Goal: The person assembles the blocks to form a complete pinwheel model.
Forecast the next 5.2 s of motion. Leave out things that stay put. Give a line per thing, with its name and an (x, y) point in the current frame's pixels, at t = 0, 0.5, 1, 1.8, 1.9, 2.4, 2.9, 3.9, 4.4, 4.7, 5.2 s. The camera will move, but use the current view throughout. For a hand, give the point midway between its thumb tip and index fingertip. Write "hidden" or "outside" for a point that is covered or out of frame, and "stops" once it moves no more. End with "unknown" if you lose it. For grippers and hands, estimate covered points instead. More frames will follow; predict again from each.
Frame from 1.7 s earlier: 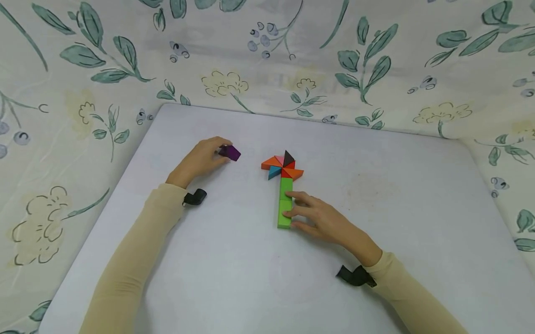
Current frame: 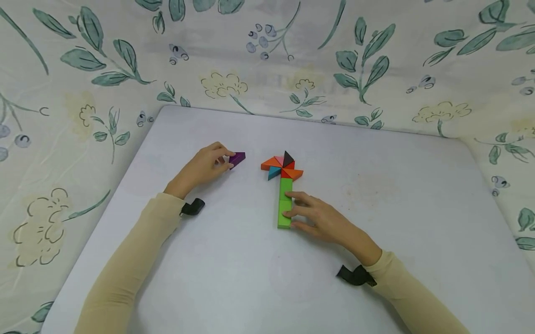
purple triangular block: (237, 159) (242, 180) (261, 189) (272, 186) (273, 186) (274, 184) (276, 180) stops
left hand: (228, 162) (234, 187) (252, 195) (263, 190) (264, 190) (266, 188) (268, 185) (269, 183) unknown

